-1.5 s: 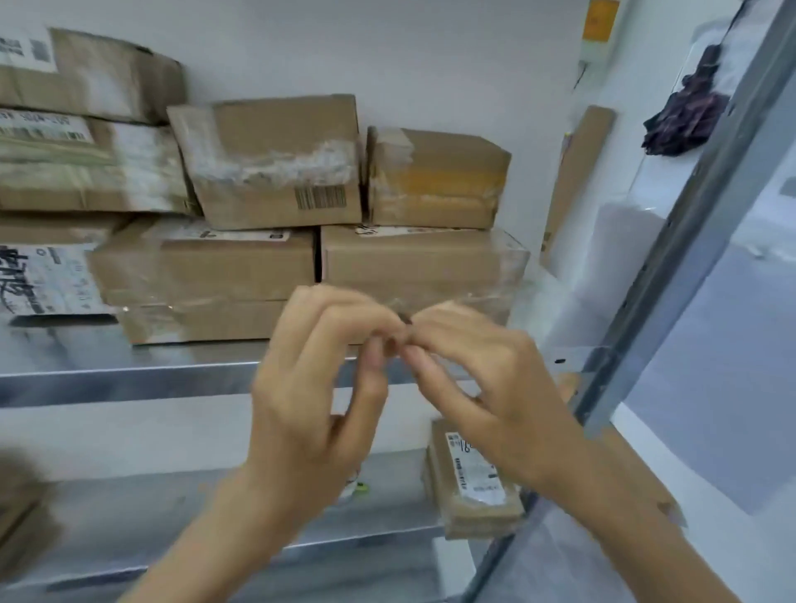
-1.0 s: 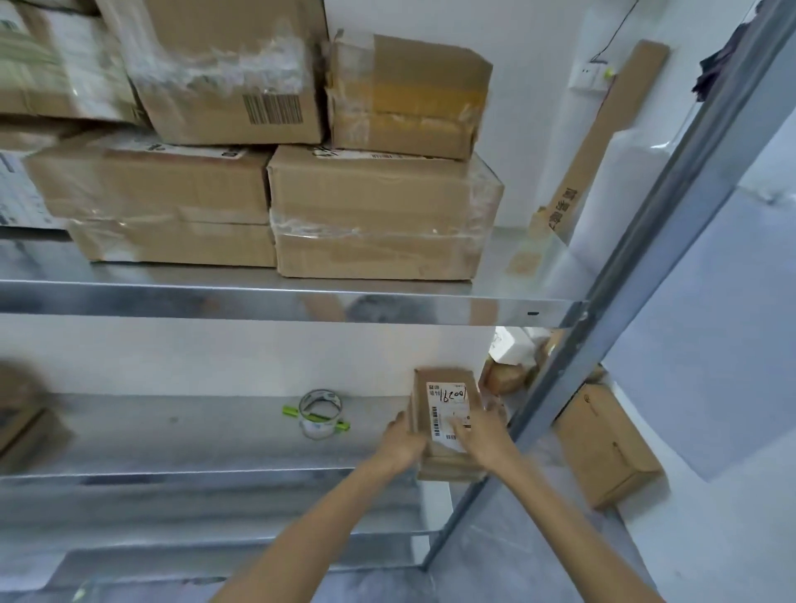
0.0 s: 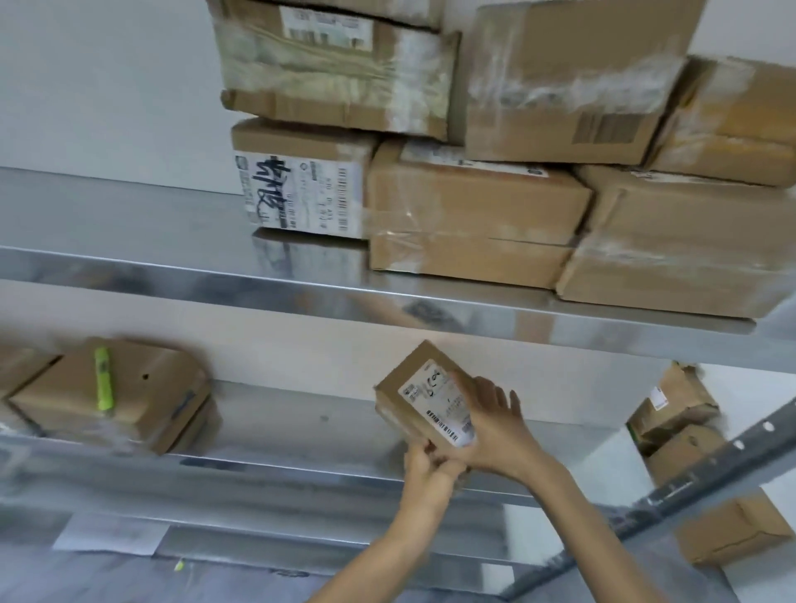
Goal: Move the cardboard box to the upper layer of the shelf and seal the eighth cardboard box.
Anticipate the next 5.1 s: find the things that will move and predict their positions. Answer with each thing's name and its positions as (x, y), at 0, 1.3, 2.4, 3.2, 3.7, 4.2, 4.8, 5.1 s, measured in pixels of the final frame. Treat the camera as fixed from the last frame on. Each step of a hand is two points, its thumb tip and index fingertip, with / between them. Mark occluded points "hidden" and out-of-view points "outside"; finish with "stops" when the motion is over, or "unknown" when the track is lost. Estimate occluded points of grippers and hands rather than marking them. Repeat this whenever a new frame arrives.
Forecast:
small cardboard box with white label: (429, 400) (372, 425) (377, 424) (383, 432) (380, 434) (386, 435) (381, 440) (381, 440)
roll of clear tape: (468, 431) (468, 431) (468, 431) (463, 426) (465, 435) (471, 418) (398, 374) (392, 372)
left hand: (471, 467)/(456, 445) (345, 414)/(330, 394) (325, 452)/(317, 427) (335, 458)/(345, 398) (331, 458)/(343, 399) (351, 451)/(348, 396) (392, 372)/(387, 370) (388, 366)/(376, 363)
right hand: (433, 456)/(457, 368) (412, 427)/(417, 412) (428, 468)/(420, 456) (462, 470)/(458, 446) (464, 449)/(463, 452) (473, 411)/(468, 407) (404, 365)/(393, 366) (395, 364)/(380, 361)

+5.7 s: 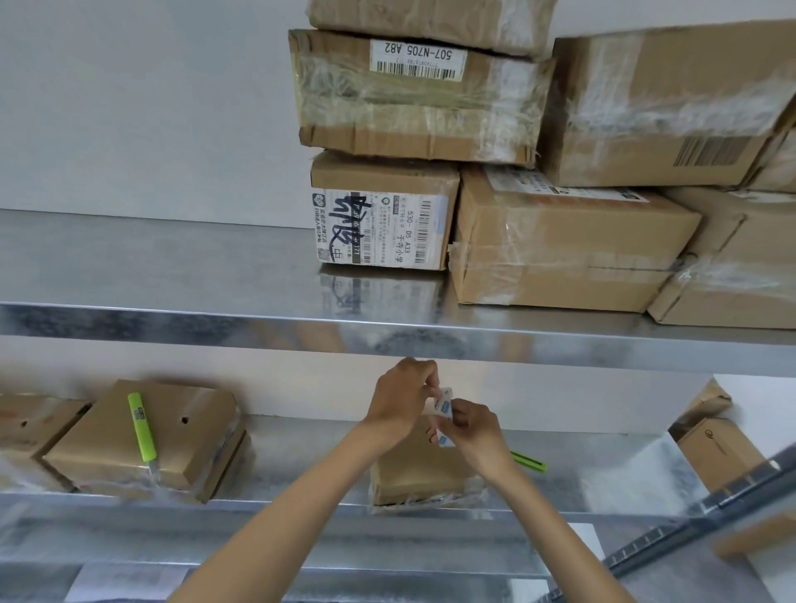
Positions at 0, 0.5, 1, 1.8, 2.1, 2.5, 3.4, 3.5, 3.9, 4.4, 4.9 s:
small cardboard box with white label: (423, 468) (423, 468) (423, 468) (423, 468) (423, 468) (423, 468) (423, 468) (423, 468) (428, 467) (433, 463) (438, 460)
roll of clear tape: (443, 416) (456, 413) (476, 437) (484, 502) (489, 498) (495, 509) (506, 508) (506, 511) (493, 523) stops
left hand: (429, 382)/(429, 389) (441, 367)/(448, 377) (457, 362)/(465, 377) (447, 395)/(456, 402) (448, 397)/(452, 407) (449, 392)/(457, 401) (450, 410)/(458, 420) (453, 408)/(462, 419) (456, 411)/(461, 423) (458, 403)/(458, 417) (454, 395)/(461, 403)
right hand: (434, 415)/(435, 421) (450, 423)/(443, 446) (478, 418)/(467, 465) (478, 461)/(470, 512) (487, 467)/(480, 510) (482, 475)/(479, 518) (488, 465)/(491, 517) (488, 467)/(492, 518) (476, 484)/(483, 527) stops

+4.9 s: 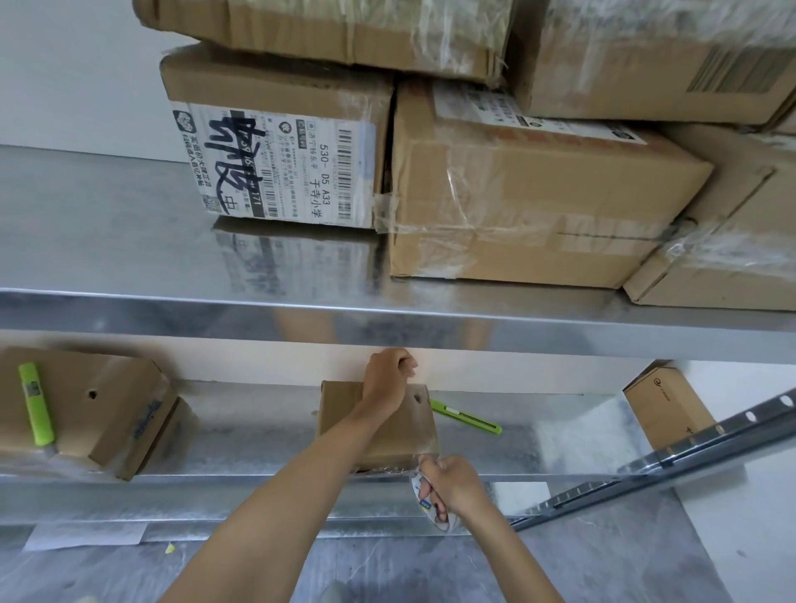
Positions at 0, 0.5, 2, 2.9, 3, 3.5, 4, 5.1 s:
small cardboard box with white label: (386, 431) (370, 425) (386, 431) (371, 435) (371, 435) (370, 427) (367, 436) (377, 424)
left hand: (408, 360)/(416, 368) (445, 409)/(432, 372) (403, 392)/(388, 400) (426, 414)/(422, 376) (427, 412)/(424, 374) (415, 441)/(423, 387) (396, 437)/(414, 395) (403, 390)/(408, 377)
right hand: (423, 457)/(421, 500) (423, 459)/(424, 499) (440, 449)/(435, 500) (422, 442)/(415, 489) (421, 442)/(414, 492) (419, 438)/(410, 491) (414, 430)/(406, 480) (427, 456)/(416, 511)

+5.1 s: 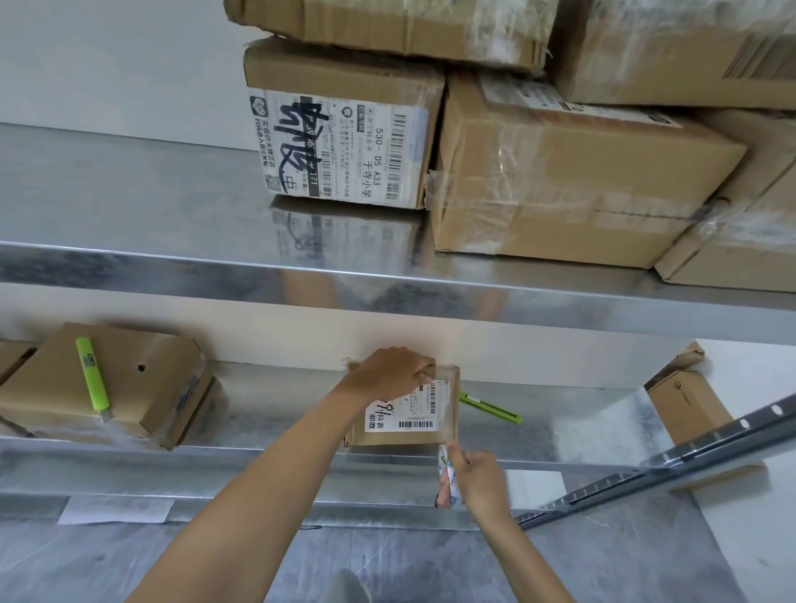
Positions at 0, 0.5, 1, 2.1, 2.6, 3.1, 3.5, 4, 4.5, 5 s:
small cardboard box with white label: (403, 405) (400, 399) (388, 421) (387, 418) (386, 407) (387, 406) (377, 403) (381, 406) (387, 410) (388, 407)
roll of clear tape: (448, 476) (443, 470) (445, 488) (443, 440) (429, 476) (430, 461) (428, 456) (428, 454) (436, 434) (431, 448)
left hand: (428, 374)/(432, 363) (422, 364)/(424, 357) (446, 407)/(411, 381) (411, 399)/(408, 392) (405, 370)/(395, 381) (408, 365)/(410, 362) (434, 377)/(421, 365) (410, 371)/(430, 356) (412, 396)/(414, 364) (412, 378)/(414, 362)
right hand: (451, 436)/(441, 487) (439, 421)/(445, 463) (433, 441)/(436, 485) (448, 420)/(429, 452) (434, 433)/(418, 484) (431, 423)/(424, 469) (429, 416)/(419, 463) (428, 415)/(417, 463) (449, 410)/(427, 445) (436, 415)/(419, 462)

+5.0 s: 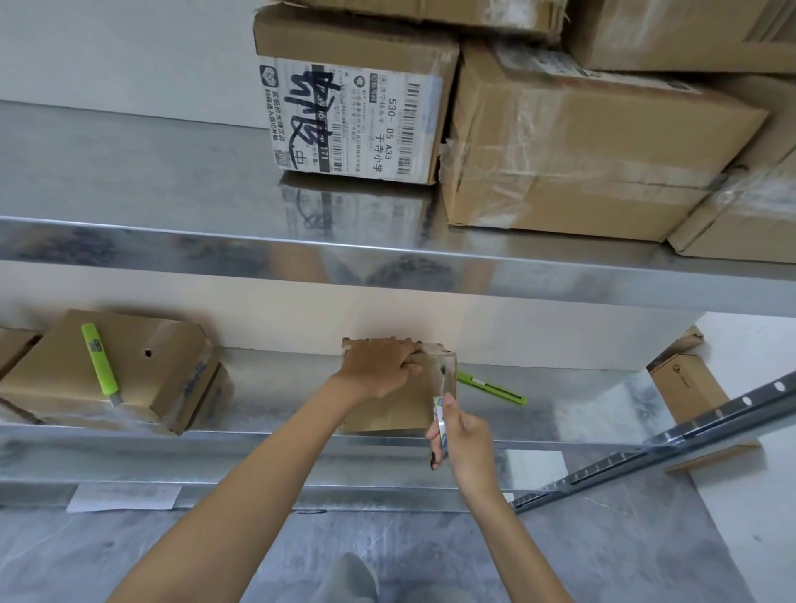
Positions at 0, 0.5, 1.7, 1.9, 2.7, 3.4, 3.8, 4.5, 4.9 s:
roll of clear tape: (440, 428) (440, 441) (439, 466) (441, 453) (442, 463) (429, 472) (439, 474) stops
green utility knife: (490, 388) (490, 388) (490, 388) (490, 388) (472, 373) (499, 360) (487, 360) (464, 397) (462, 399)
left hand: (419, 360)/(420, 345) (419, 370)/(422, 344) (441, 431)/(443, 433) (436, 420)/(448, 421) (438, 423)/(448, 425) (432, 430)/(438, 431) (438, 435)/(443, 436) (443, 428)/(444, 433) (447, 425)/(448, 433)
right hand: (444, 395)/(428, 441) (446, 408)/(428, 450) (438, 446)/(427, 465) (451, 436)/(439, 455) (475, 373)/(485, 374) (501, 342)/(478, 329) (478, 342)/(464, 374) (448, 389)/(460, 411) (447, 387)/(461, 406)

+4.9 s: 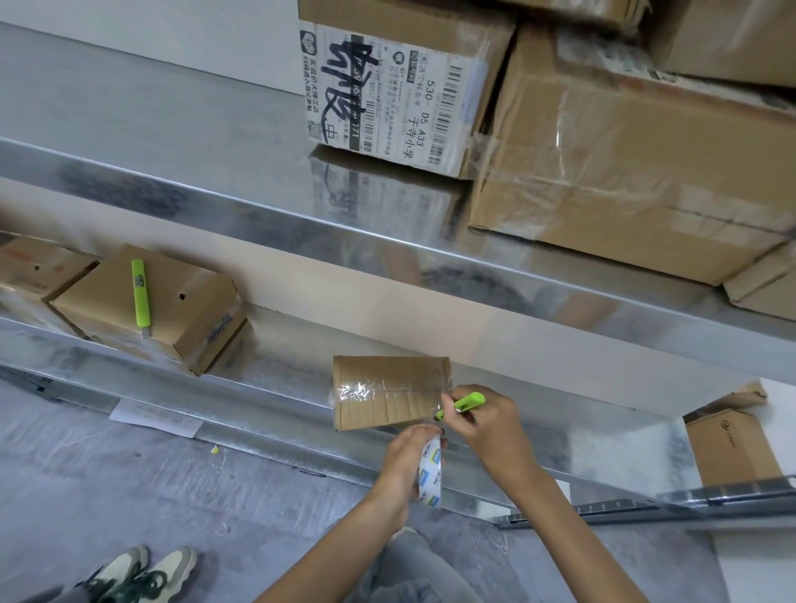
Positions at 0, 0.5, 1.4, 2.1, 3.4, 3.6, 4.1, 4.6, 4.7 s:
small cardboard box with white label: (391, 392) (391, 392) (409, 362) (428, 354) stops
roll of clear tape: (429, 471) (406, 438) (406, 439) (414, 454) (440, 398) (441, 369) (478, 351) (491, 345) (489, 350)
green utility knife: (461, 405) (461, 388) (442, 387) (487, 361) (535, 399) stops
left hand: (443, 428)/(444, 435) (423, 407)/(425, 414) (425, 417)/(428, 425) (431, 424)/(437, 431) (452, 356)/(445, 357) (466, 337)/(455, 339) (460, 358)/(469, 360) (454, 358)/(439, 346) (450, 354)/(442, 345)
right hand: (449, 390)/(460, 413) (445, 381)/(455, 401) (434, 416)/(441, 375) (486, 373)/(484, 372) (454, 374)/(438, 355) (453, 367)/(454, 333) (456, 364)/(462, 391) (464, 360)/(462, 374) (467, 361)/(464, 368)

